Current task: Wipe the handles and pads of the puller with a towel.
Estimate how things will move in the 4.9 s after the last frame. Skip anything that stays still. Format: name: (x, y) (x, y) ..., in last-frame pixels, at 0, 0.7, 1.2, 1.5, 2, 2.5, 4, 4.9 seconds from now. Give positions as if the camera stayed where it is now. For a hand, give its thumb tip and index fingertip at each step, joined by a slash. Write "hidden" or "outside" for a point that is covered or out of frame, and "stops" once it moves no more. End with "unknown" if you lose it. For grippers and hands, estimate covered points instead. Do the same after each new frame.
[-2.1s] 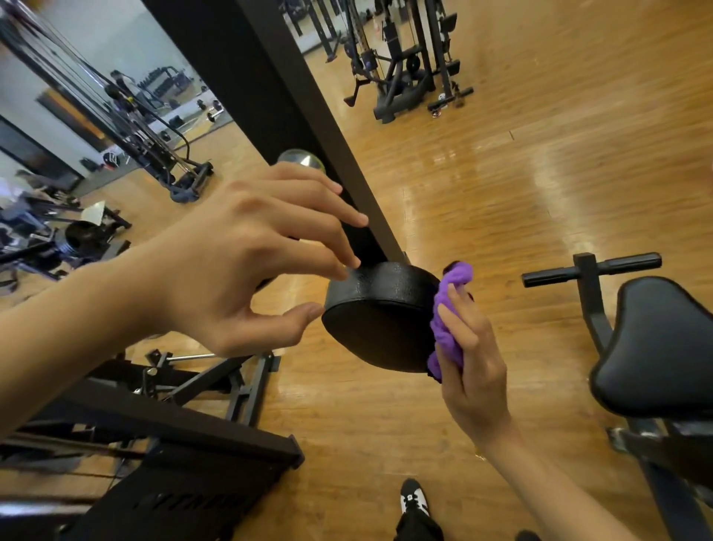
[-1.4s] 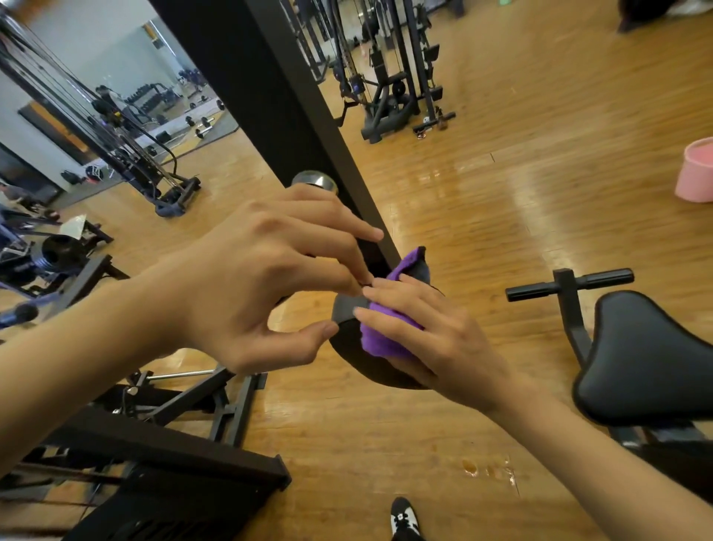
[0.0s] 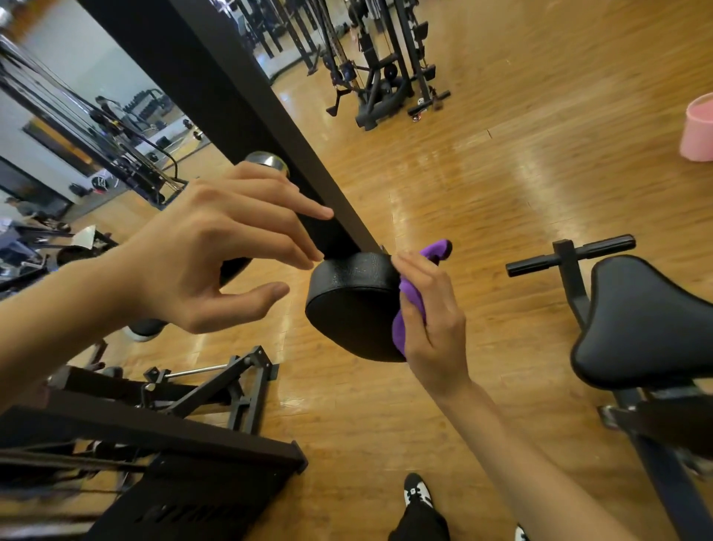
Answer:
purple towel with black trim: (414, 299) (432, 353) (418, 307) (416, 295) (403, 282) (422, 315) (362, 283) (306, 353)
left hand: (292, 280)/(304, 278) (290, 274)/(297, 274) (290, 272)/(295, 273) (286, 274)/(293, 274) (286, 271)/(293, 274) (281, 272)/(291, 277) (275, 262)/(317, 241) (168, 304)/(225, 208)
right hand: (407, 287)/(400, 258) (440, 325)/(429, 308) (417, 285)/(409, 261) (409, 260)/(396, 246) (394, 259)/(376, 254) (418, 278)/(400, 277) (343, 318)/(330, 290) (292, 339)/(304, 330)

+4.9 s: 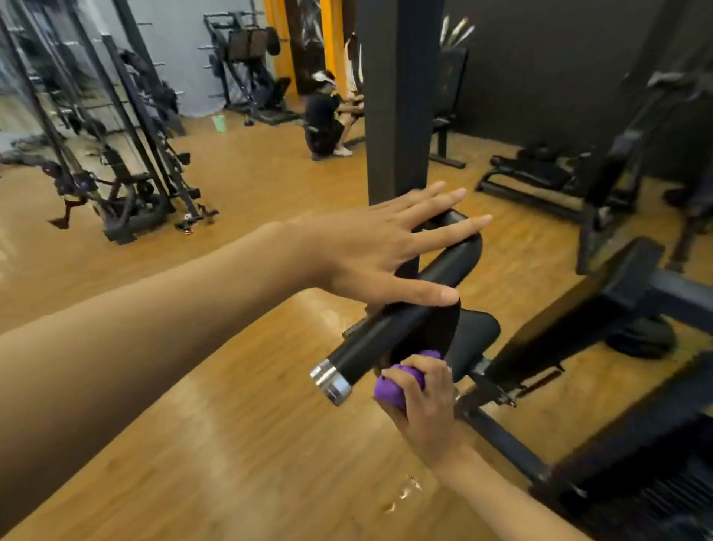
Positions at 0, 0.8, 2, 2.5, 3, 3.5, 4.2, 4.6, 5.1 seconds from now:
purple towel with black trim: (402, 383) (342, 339) (405, 301) (319, 344) (328, 323) (317, 328) (327, 356) (348, 374) (349, 381)
left hand: (459, 290)/(487, 207) (419, 287)/(499, 245) (386, 306)/(473, 308) (308, 327)/(396, 339) (286, 327)/(379, 345) (287, 330)/(378, 345) (318, 334)/(415, 339) (347, 327)/(442, 328) (339, 344)/(452, 322)
right hand: (370, 386)/(390, 364) (335, 313)/(365, 318) (395, 295)/(415, 284) (319, 338)/(343, 324) (328, 305)/(356, 298) (315, 313)/(343, 302) (331, 338)/(345, 327) (350, 361)/(353, 349) (352, 373)/(357, 359)

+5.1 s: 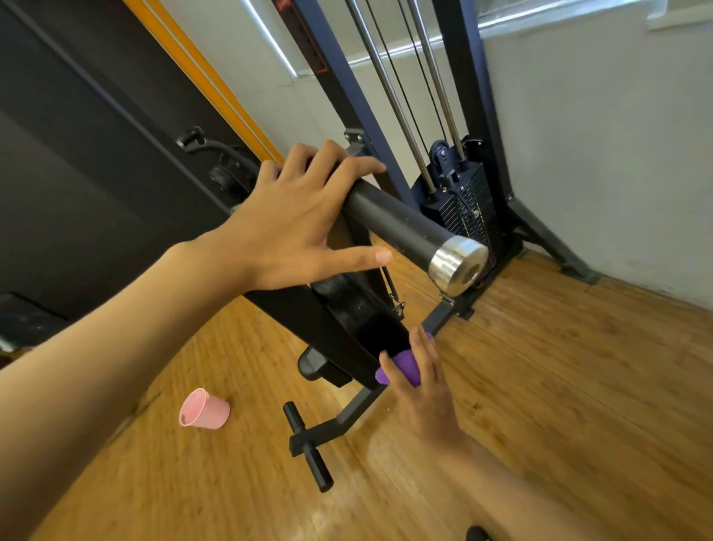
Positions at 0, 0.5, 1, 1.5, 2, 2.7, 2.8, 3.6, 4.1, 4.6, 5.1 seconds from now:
purple towel with black trim: (403, 367) (414, 359) (432, 402) (435, 418) (401, 362) (343, 282) (362, 315) (414, 367) (408, 345) (363, 323) (376, 335)
left hand: (391, 248)/(376, 164) (401, 246)/(378, 166) (414, 260)/(386, 171) (400, 264)/(385, 178) (387, 240)/(372, 172) (388, 236)/(372, 160) (389, 238)/(373, 162) (400, 249)/(384, 170) (403, 248)/(381, 165) (395, 250)/(368, 181) (401, 253)/(373, 181)
right hand: (392, 375)/(382, 342) (393, 357)/(385, 336) (410, 398)/(403, 390) (408, 417)/(406, 403) (386, 367)/(386, 326) (332, 289)/(325, 278) (351, 319)/(341, 298) (397, 368)/(396, 341) (390, 348)/(386, 323) (355, 334)/(345, 311) (369, 342)/(357, 315)

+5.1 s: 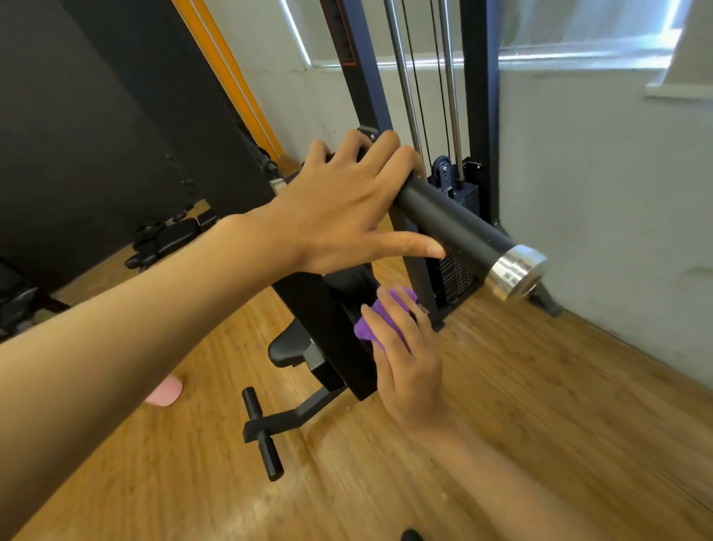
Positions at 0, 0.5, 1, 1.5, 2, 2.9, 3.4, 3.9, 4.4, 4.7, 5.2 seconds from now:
purple towel with black trim: (383, 319) (392, 322) (372, 365) (117, 463) (42, 412) outside (31, 340) (73, 348) (112, 361) (119, 357) (112, 352)
left hand: (438, 240)/(413, 172) (450, 238)/(417, 164) (348, 294)/(346, 222) outside/(11, 526) outside outside (3, 354)/(15, 366) (76, 346)/(76, 345) (110, 361)/(109, 358) (116, 359)/(114, 358) (104, 352)/(102, 353)
right hand: (375, 325)/(368, 298) (377, 321)/(376, 298) (353, 372)/(353, 344) (85, 475)/(111, 447) (23, 424)/(37, 414) outside (26, 344)/(27, 340) (68, 357)/(69, 340) (113, 355)/(112, 355) (116, 352)/(112, 351) (114, 338)/(111, 338)

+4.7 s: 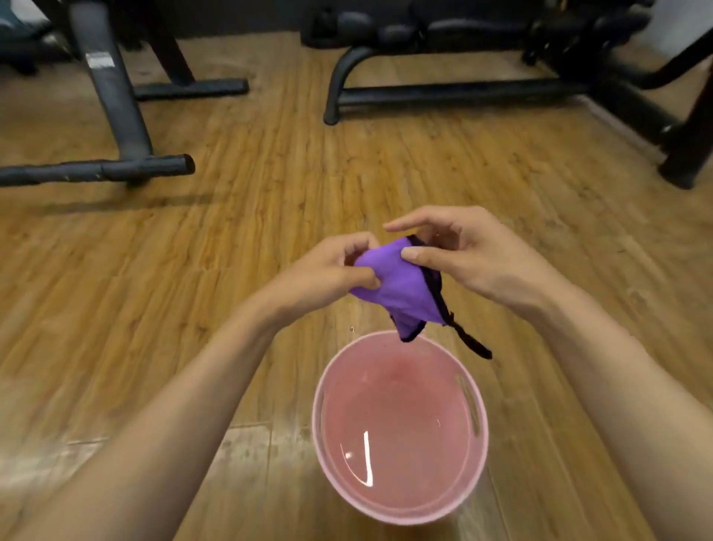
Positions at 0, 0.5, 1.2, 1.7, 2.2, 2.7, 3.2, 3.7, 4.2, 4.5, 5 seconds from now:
purple towel with black trim: (402, 286) (393, 244) (398, 266) (398, 250) (415, 233) (417, 229) (422, 285) (410, 253) (468, 357) (473, 392) (477, 405)
left hand: (382, 286)/(375, 276) (364, 218)/(352, 220) (344, 209)/(369, 230) (352, 215)/(363, 210) (342, 222)/(339, 189) (346, 213)/(327, 211) (387, 219)/(387, 219) (401, 221)/(399, 208) (444, 336)/(438, 335) (448, 372)/(447, 361) (486, 393)/(463, 380)
right hand: (401, 252)/(386, 234) (448, 173)/(435, 163) (465, 207)/(454, 224) (475, 204)/(466, 204) (498, 198)/(499, 176) (514, 185)/(508, 194) (462, 214)/(468, 223) (431, 230)/(420, 243) (483, 342)/(494, 341) (486, 380)/(493, 384) (491, 402)/(485, 387)

